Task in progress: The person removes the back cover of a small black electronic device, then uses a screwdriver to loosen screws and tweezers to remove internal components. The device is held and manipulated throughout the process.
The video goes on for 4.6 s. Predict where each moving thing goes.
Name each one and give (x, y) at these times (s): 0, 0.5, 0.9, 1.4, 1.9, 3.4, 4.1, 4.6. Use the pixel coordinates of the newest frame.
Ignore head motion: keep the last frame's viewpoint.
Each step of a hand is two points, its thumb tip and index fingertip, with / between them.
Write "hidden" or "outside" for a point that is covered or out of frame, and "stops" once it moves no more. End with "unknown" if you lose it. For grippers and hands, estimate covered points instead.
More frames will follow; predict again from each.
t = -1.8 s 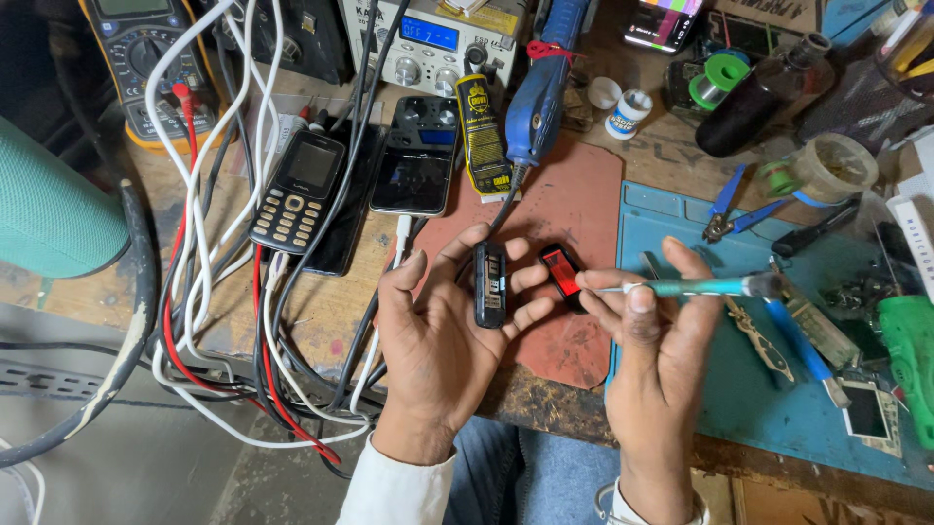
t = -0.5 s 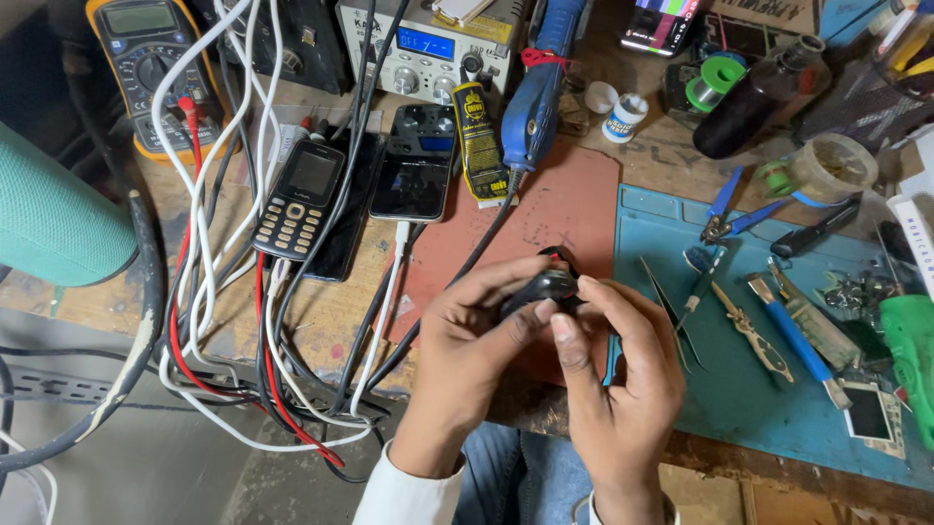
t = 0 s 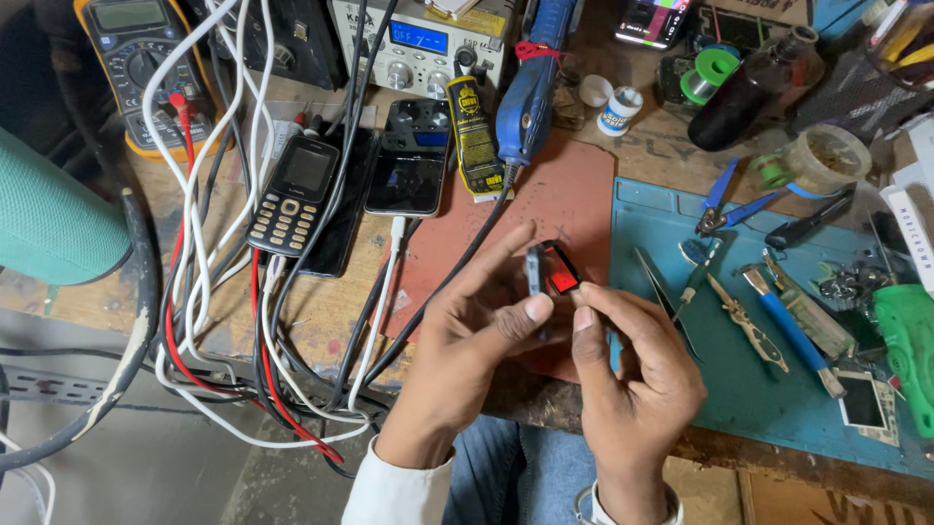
left hand: (541, 306)/(535, 232) (522, 287)/(509, 231) (541, 293)/(528, 231) (544, 301)/(532, 236) (537, 292)/(513, 229) (533, 300)/(506, 244) stops
right hand: (579, 314)/(594, 286) (549, 330)/(565, 292) (554, 334)/(569, 292) (558, 336)/(570, 291) (565, 325)/(579, 271) (623, 30)/(648, 33) (618, 37)/(637, 25) (618, 36)/(640, 25)

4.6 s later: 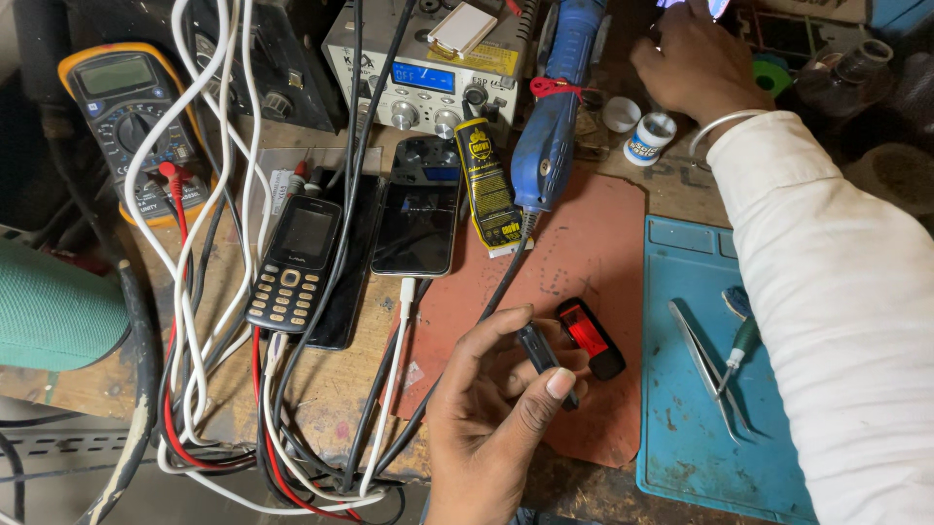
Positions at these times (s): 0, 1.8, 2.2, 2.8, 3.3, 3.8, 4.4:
small black mini phone body: (546, 363) (533, 352) (533, 352) (515, 373) (514, 376) (525, 377) (530, 386)
left hand: (561, 379)/(528, 312) (542, 367)/(510, 293) (538, 365)/(517, 285) (526, 391)/(507, 310) (525, 395)/(507, 313) (537, 415)/(520, 316) (537, 432)/(532, 333)
right hand: (644, 47)/(667, 32) (681, 35)/(691, 17) (610, 423)/(608, 353) (539, 428)/(552, 384) (540, 434)/(553, 389) (541, 435)/(558, 379) (551, 431)/(571, 385)

